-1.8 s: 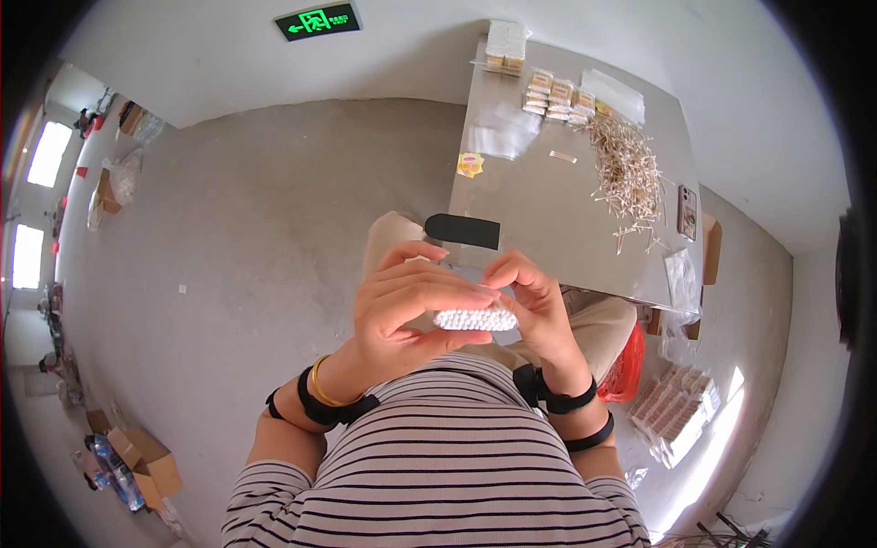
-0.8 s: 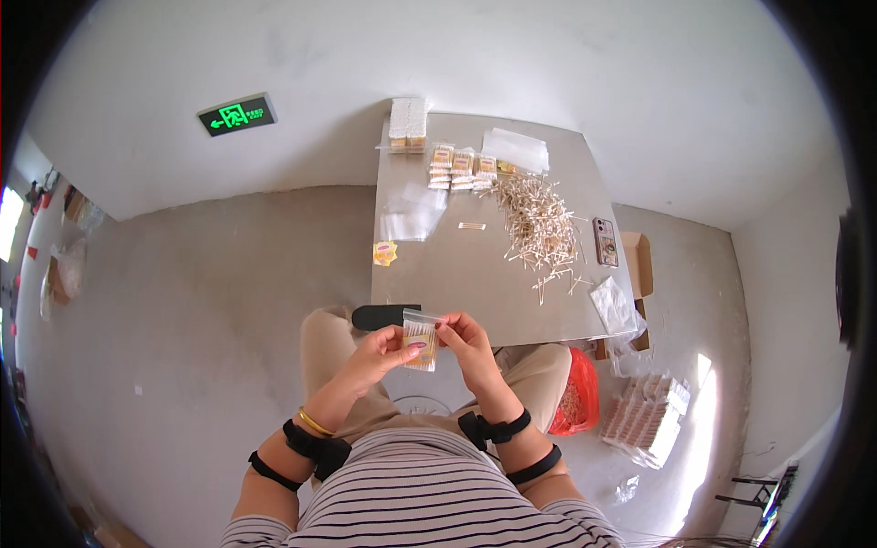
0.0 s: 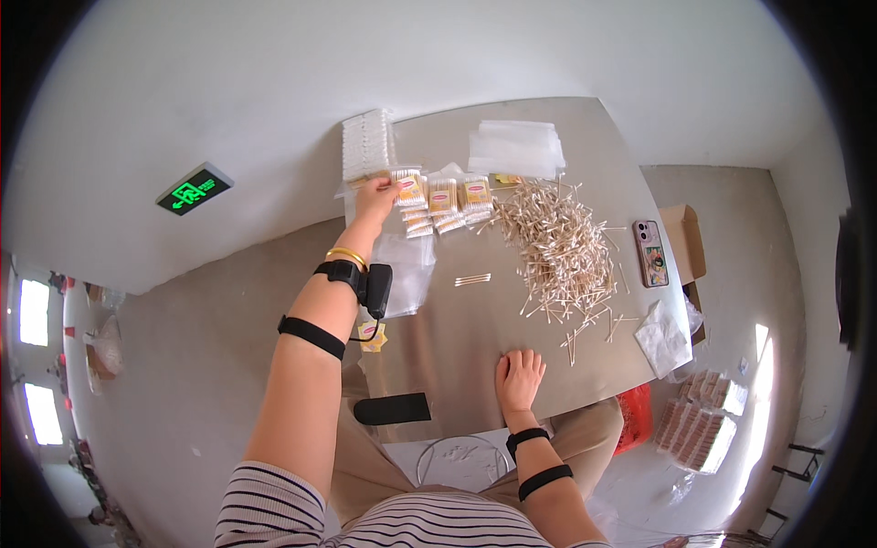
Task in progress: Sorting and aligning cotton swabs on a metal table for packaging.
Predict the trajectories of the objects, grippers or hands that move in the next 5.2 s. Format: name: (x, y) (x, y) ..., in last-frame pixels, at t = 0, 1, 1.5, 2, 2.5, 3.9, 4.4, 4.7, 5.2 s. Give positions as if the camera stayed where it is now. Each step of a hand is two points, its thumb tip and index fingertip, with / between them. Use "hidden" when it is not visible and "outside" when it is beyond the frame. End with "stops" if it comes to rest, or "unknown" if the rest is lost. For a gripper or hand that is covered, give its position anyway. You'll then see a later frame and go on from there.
small empty clear plastic bag: hidden (402, 282) (391, 314) (410, 420) (398, 452) (390, 485) (392, 484) (369, 472) (371, 458)
left hand: (402, 183)/(395, 184) (407, 266)/(383, 262) (400, 322)/(404, 310) (403, 429)/(407, 430) (398, 450)/(398, 452) (384, 506)/(366, 495) (394, 492)/(387, 488) (378, 486)/(355, 475) (347, 467)/(322, 439)
right hand: (504, 358)/(508, 360) (506, 359)/(511, 360) (505, 351)/(511, 355) (428, 404)/(424, 407) (411, 448)/(409, 448) (415, 474)/(423, 471) (401, 483)/(410, 480) (395, 468)/(404, 465) (399, 453)/(405, 455)

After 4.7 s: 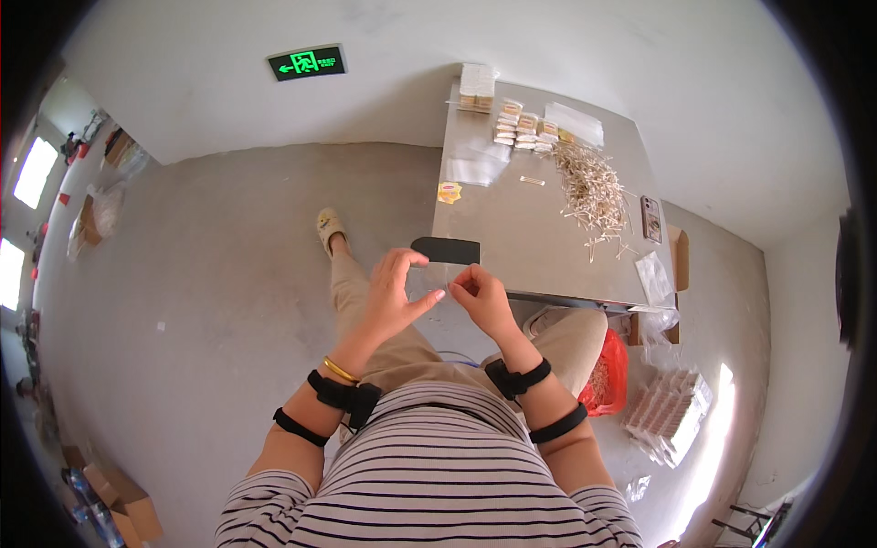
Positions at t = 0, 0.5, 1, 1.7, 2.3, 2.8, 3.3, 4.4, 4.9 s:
small empty clear plastic bag: (430, 279) (428, 275) (416, 285) (406, 290) (385, 277) (406, 258) (420, 254) (436, 250) (436, 248)
left hand: (437, 292)/(423, 270) (410, 270)/(395, 241) (420, 302)/(416, 247) (417, 309)/(408, 272) (400, 291)/(388, 262) (413, 275)/(412, 247) (423, 274)/(428, 245) (470, 289)/(470, 255) (523, 239)/(523, 210)
right hand: (452, 287)/(459, 287) (458, 275)/(462, 279) (422, 275)/(425, 278) (421, 285)/(422, 286) (437, 286)/(432, 297) (485, 299)/(478, 309) (483, 298)/(475, 309) (512, 284)/(504, 288) (583, 274)/(595, 268)

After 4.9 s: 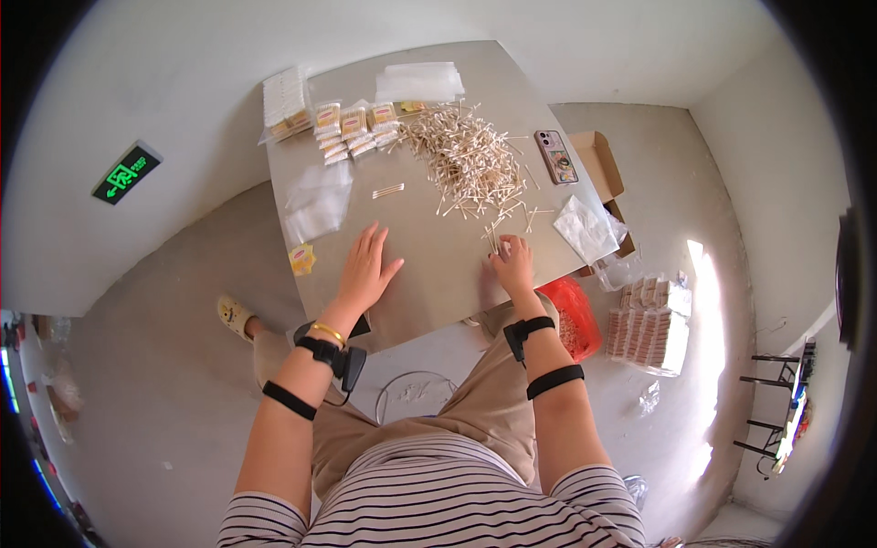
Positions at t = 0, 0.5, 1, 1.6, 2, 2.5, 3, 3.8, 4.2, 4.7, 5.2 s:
white wipe: (585, 227) (585, 227) (585, 227) (585, 227) (580, 229) (506, 232) (493, 234) (497, 245) (523, 238) (518, 249) (537, 227)
small bunch of aligned cotton swabs: (388, 190) (386, 192) (391, 227) stops
single cotton swab: hidden hidden hidden hidden hidden hidden hidden hidden hidden (454, 217) (428, 239)
left hand: (400, 262)/(384, 230) (402, 216)/(383, 185) (408, 267)/(393, 231) (455, 250)/(458, 218) (434, 241)/(441, 212) (456, 256)/(454, 220) (450, 252)/(450, 221) (460, 237)/(466, 215) (453, 240)/(453, 226) (445, 222)/(443, 221) (419, 251)/(414, 248)
right hand: (490, 256)/(500, 242) (467, 257)/(471, 256) (417, 253)/(419, 249) (474, 247)/(475, 240) (538, 239)/(545, 229) (516, 242)/(513, 238) (483, 242)/(477, 240) (497, 253)/(493, 245) (511, 244)/(514, 242) (499, 247)/(504, 243) (537, 231)/(540, 229)

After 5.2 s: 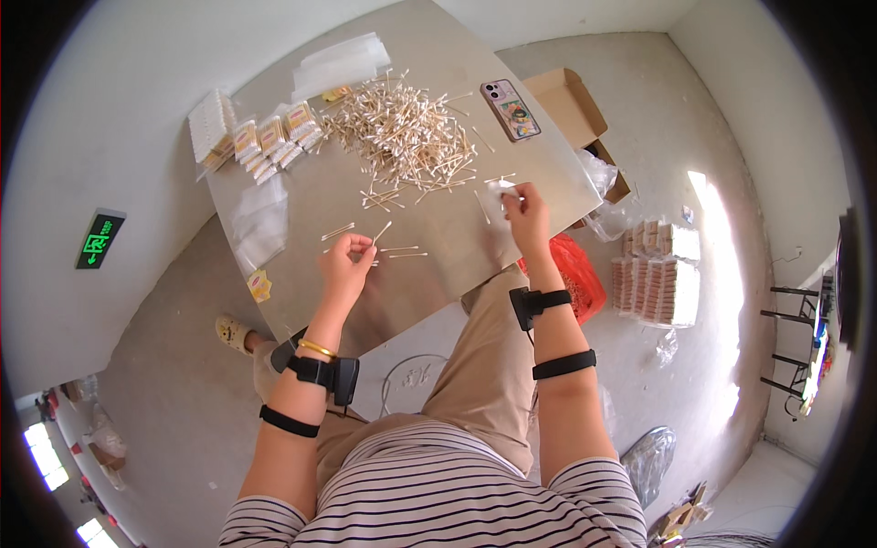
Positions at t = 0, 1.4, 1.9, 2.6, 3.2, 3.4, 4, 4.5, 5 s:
white wipe: (502, 195) (462, 238) (575, 331) (546, 192) stops
small bunch of aligned cotton swabs: (337, 232) (337, 232) (337, 232) (337, 232) (337, 232) (337, 232) (341, 232) (361, 255) (373, 242)
single cotton swab: (380, 234) (421, 290) (528, 261) hidden hidden hidden hidden hidden hidden
left hand: (372, 249)/(366, 246) (414, 306)/(413, 304) (514, 271)/(511, 264) (375, 352)/(377, 348) (358, 272)/(352, 262) (357, 268)/(352, 261) (348, 251)/(340, 239) (368, 267)/(356, 244) (395, 254)/(359, 222)
right hand: (502, 199)/(506, 196) (461, 243)/(458, 235) (579, 323)/(573, 321) (532, 205)/(548, 178) (421, 254)/(414, 238) (421, 253)/(414, 236) (380, 265)/(378, 259) (400, 203)/(399, 197) (387, 202)/(372, 191)

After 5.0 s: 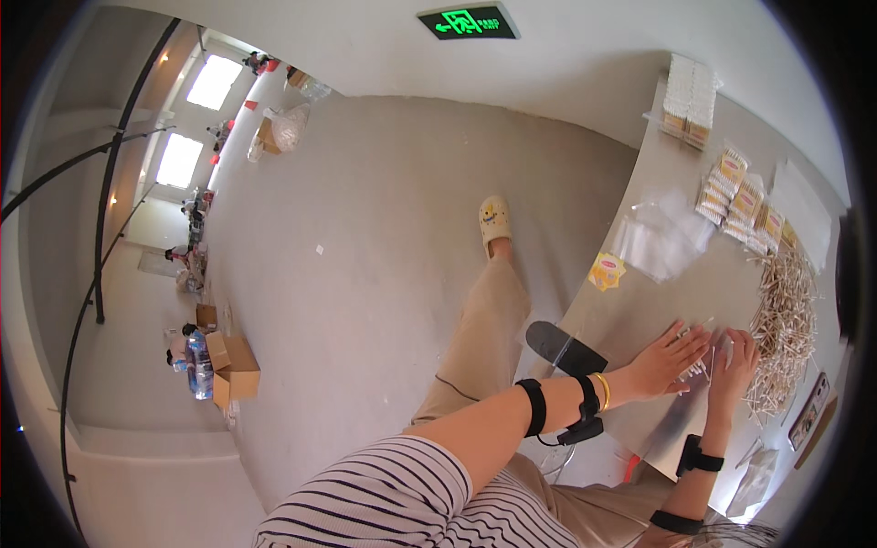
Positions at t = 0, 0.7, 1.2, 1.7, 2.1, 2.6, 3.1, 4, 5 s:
small bunch of aligned cotton swabs: (692, 367) (681, 357) (677, 358) (679, 352) (681, 352) (676, 350) (676, 350) (682, 358) (685, 354)
single cotton swab: hidden hidden hidden (694, 366) (696, 369) (706, 472) hidden hidden hidden
left hand: (685, 390)/(706, 344) (691, 359)/(704, 313) (691, 325)/(695, 321) (680, 333)/(692, 329) (689, 330)/(699, 324) (691, 316)/(682, 308) (700, 313)/(704, 304) (674, 378)/(695, 341) (669, 354)/(685, 316)
right hand: (725, 353)/(730, 333) (734, 352)/(737, 348) (712, 360)/(718, 357) (711, 355)/(711, 354) (704, 378)/(706, 378) (703, 491)/(706, 491) outside (722, 349)/(733, 335) (709, 355)/(712, 344)

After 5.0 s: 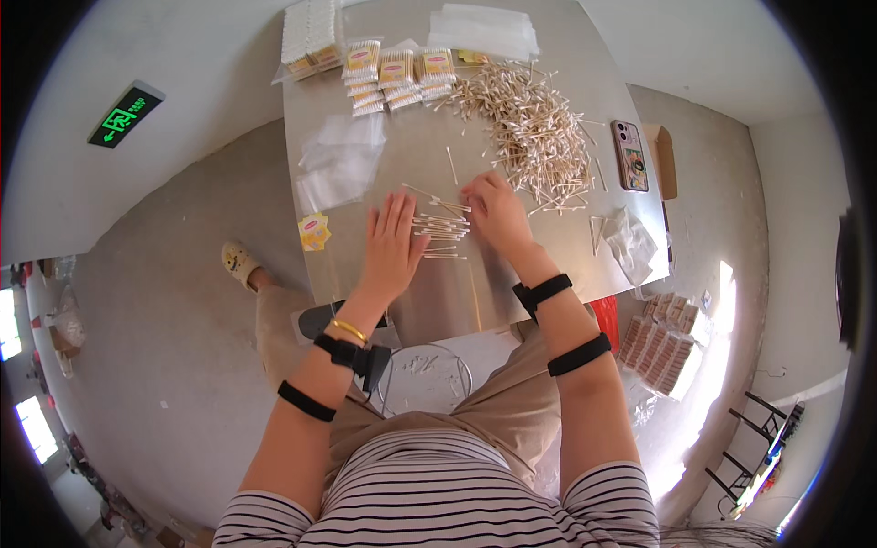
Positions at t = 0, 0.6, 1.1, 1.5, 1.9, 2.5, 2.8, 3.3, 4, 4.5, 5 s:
single cotton swab: hidden hidden hidden (418, 216) (403, 246) (401, 330) (405, 380) hidden hidden hidden hidden
single cotton swab: (452, 166) (452, 166) (452, 166) (452, 166) (452, 166) (452, 166) (452, 166) (452, 166) (452, 166) (452, 166) (451, 147)
left hand: (428, 242)/(413, 203) (430, 216)/(420, 180) (423, 221)/(406, 191) (398, 212)/(400, 211) (379, 244)/(383, 239) (388, 335)/(385, 326) (390, 385)/(389, 380) (444, 392)/(438, 353) (411, 204)/(417, 184) (416, 214)/(423, 208) (442, 231)/(434, 196)
right hand: (469, 208)/(463, 199) (459, 204)/(463, 202) (455, 204)/(459, 202) (439, 204)/(441, 200) (418, 227)/(415, 225) (419, 340)/(419, 334) (424, 385)/(426, 381) (608, 372)/(614, 366) (484, 225)/(479, 214) (461, 185)/(462, 175) (453, 154)/(452, 140)

